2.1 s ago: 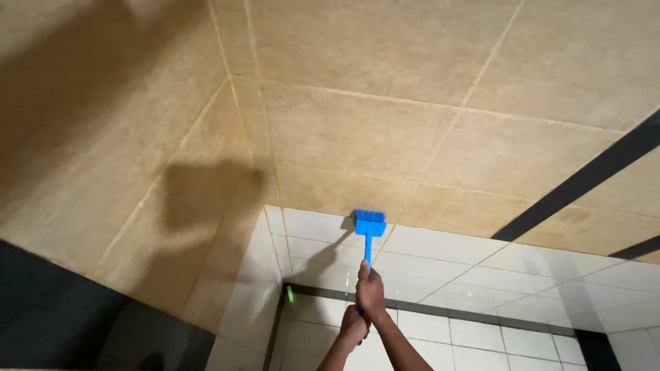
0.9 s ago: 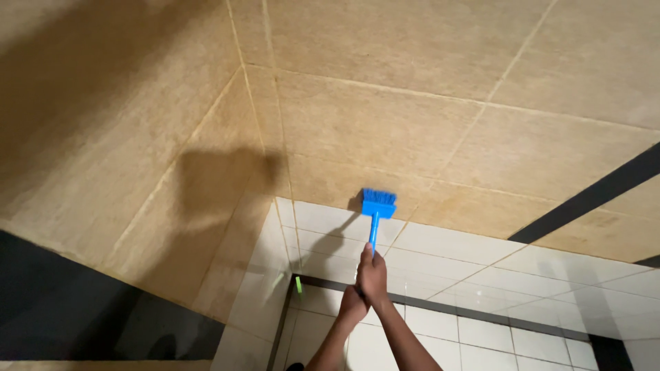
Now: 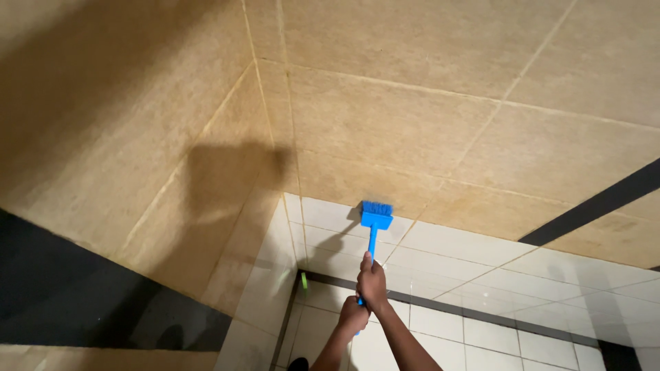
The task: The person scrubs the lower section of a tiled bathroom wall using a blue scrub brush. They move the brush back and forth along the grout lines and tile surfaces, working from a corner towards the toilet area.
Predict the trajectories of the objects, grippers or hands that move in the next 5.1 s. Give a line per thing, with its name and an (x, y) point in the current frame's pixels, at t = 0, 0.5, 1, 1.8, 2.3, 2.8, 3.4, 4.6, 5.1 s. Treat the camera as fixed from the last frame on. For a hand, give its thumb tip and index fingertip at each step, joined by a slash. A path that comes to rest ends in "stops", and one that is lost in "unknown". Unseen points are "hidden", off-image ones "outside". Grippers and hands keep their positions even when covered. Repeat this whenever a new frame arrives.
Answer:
blue long-handled scrub brush: (373, 233) (376, 208) (366, 226) (361, 219) (359, 226) (359, 210) (355, 222) (349, 222) (349, 209)
left hand: (372, 301)/(367, 309) (374, 278)/(371, 284) (366, 298)/(363, 304) (362, 289)/(360, 296) (362, 296)/(360, 303) (363, 277)/(363, 283) (360, 290)/(358, 295) (358, 291)/(357, 300) (360, 277)/(360, 277)
right hand: (368, 251)/(363, 271) (369, 231)/(363, 250) (360, 247)/(355, 267) (354, 239)/(351, 259) (353, 246)/(349, 266) (352, 232)/(347, 251) (349, 242)/(345, 262) (343, 243)/(341, 263) (343, 233)/(341, 253)

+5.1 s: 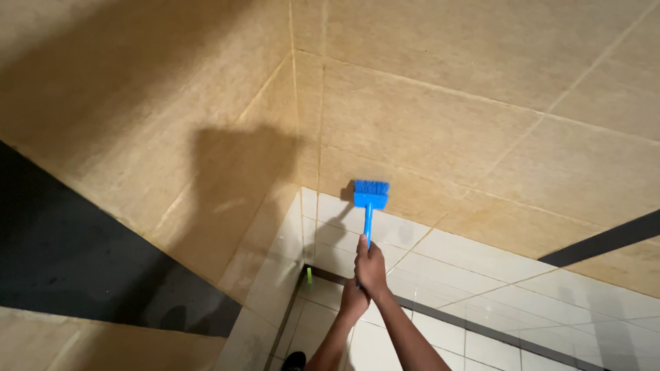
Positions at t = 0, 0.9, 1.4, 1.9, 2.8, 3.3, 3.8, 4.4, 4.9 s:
blue long-handled scrub brush: (369, 212) (364, 195) (358, 214) (355, 200) (345, 211) (339, 211) (338, 216) (344, 218) (329, 209)
left hand: (372, 282)/(373, 282) (371, 267)/(371, 270) (364, 286)/(364, 287) (363, 273)/(364, 276) (356, 280)/(353, 286) (350, 283)/(349, 281) (348, 285)/(350, 291) (359, 285)/(359, 295) (353, 274)/(349, 290)
right hand: (363, 236)/(358, 255) (358, 220)/(354, 239) (353, 237)/(349, 255) (349, 225)/(346, 245) (335, 238)/(338, 252) (328, 237)/(332, 252) (328, 241)/(333, 253) (335, 244)/(340, 258) (322, 237)/(327, 250)

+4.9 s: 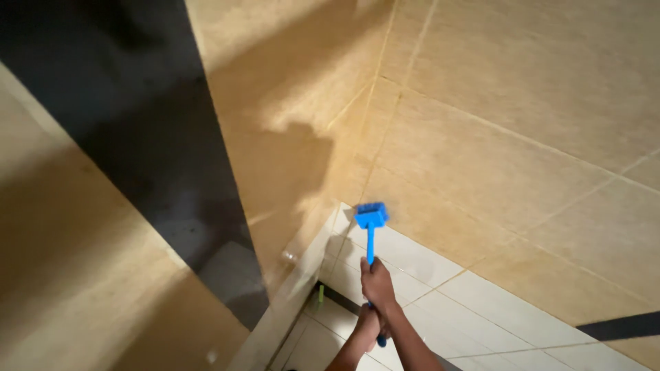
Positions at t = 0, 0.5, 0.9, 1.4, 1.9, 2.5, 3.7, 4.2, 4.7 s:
blue long-handled scrub brush: (371, 232) (369, 230) (367, 234) (358, 217) (385, 238) (363, 209) (369, 203) (380, 227) (383, 209)
left hand: (384, 302)/(379, 317) (383, 298)/(382, 314) (386, 301)/(382, 318) (378, 289)/(379, 303) (402, 310)/(399, 321) (381, 281)/(382, 296) (388, 272)/(389, 284) (397, 298)/(395, 311) (394, 282)/(388, 296)
right hand: (363, 258)/(365, 272) (362, 255)/(365, 269) (361, 258)/(365, 272) (352, 243)/(356, 253) (378, 266)/(381, 278) (356, 237)/(362, 249) (362, 232)/(367, 243) (373, 254)/(375, 268) (373, 235)/(373, 252)

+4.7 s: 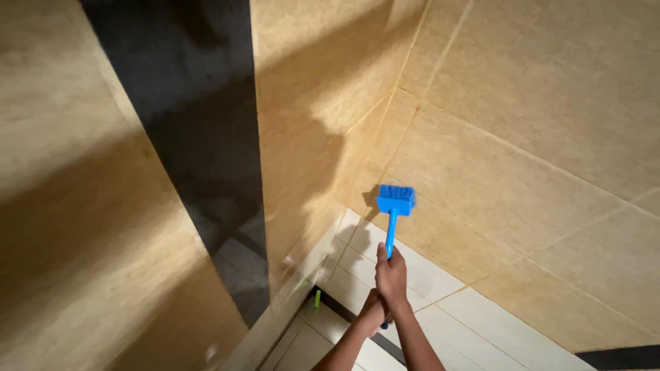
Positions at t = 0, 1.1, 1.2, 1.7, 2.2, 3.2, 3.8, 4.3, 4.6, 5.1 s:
blue long-handled scrub brush: (393, 220) (411, 236) (408, 240) (407, 247) (416, 247) (429, 253) (442, 261) (451, 270) (452, 287) (456, 268)
left hand: (397, 294)/(390, 306) (396, 308)/(392, 318) (396, 312)/(390, 323) (396, 320)/(391, 330) (400, 321)/(395, 330) (407, 326)/(402, 334) (423, 335)/(420, 345) (437, 347)/(434, 361) (438, 357)/outside (432, 345)/(425, 351)
right hand: (382, 244)/(380, 261) (397, 259)/(391, 277) (394, 262)/(390, 281) (394, 268)/(388, 287) (401, 268)/(395, 288) (414, 272)/(406, 292) (431, 281)/(425, 302) (442, 294)/(438, 312) (444, 307)/(440, 326) (446, 289)/(439, 309)

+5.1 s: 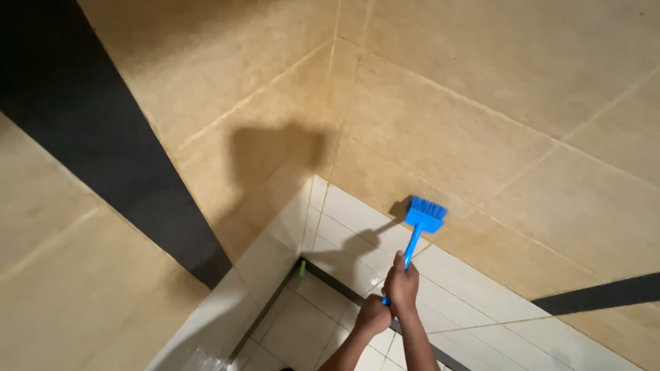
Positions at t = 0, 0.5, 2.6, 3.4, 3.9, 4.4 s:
blue long-handled scrub brush: (417, 233) (401, 245) (429, 333) (403, 347) (414, 322) (457, 264)
left hand: (394, 308)/(388, 314) (386, 314)/(380, 323) outside outside outside (418, 325)/(425, 334)
right hand: (401, 252)/(394, 271) (386, 260)/(381, 277) (418, 356)/outside outside (397, 344)/(387, 359) (443, 292)/(434, 309)

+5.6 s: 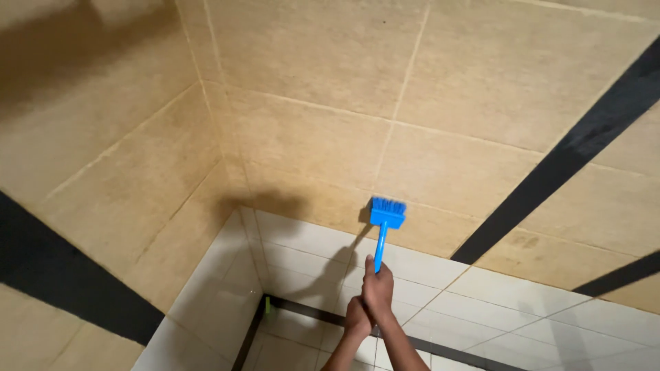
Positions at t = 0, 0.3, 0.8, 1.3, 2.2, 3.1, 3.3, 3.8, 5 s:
blue long-handled scrub brush: (384, 232) (384, 235) (380, 245) (379, 247) (378, 240) (381, 249) (378, 257) (375, 261) (372, 254)
left hand: (374, 299)/(376, 308) (373, 300)/(375, 308) (376, 316)/(375, 323) (376, 319)/(372, 325) (374, 314)/(369, 321) (380, 320)/(376, 322) (379, 323)/(379, 326) (376, 331)/(373, 342) (373, 326)/(373, 331)
right hand: (369, 257)/(367, 276) (369, 259)/(366, 277) (367, 269)/(365, 285) (366, 270)/(364, 287) (364, 264)/(363, 282) (368, 272)/(367, 291) (367, 279)/(364, 296) (364, 284)/(363, 302) (361, 277)/(361, 295)

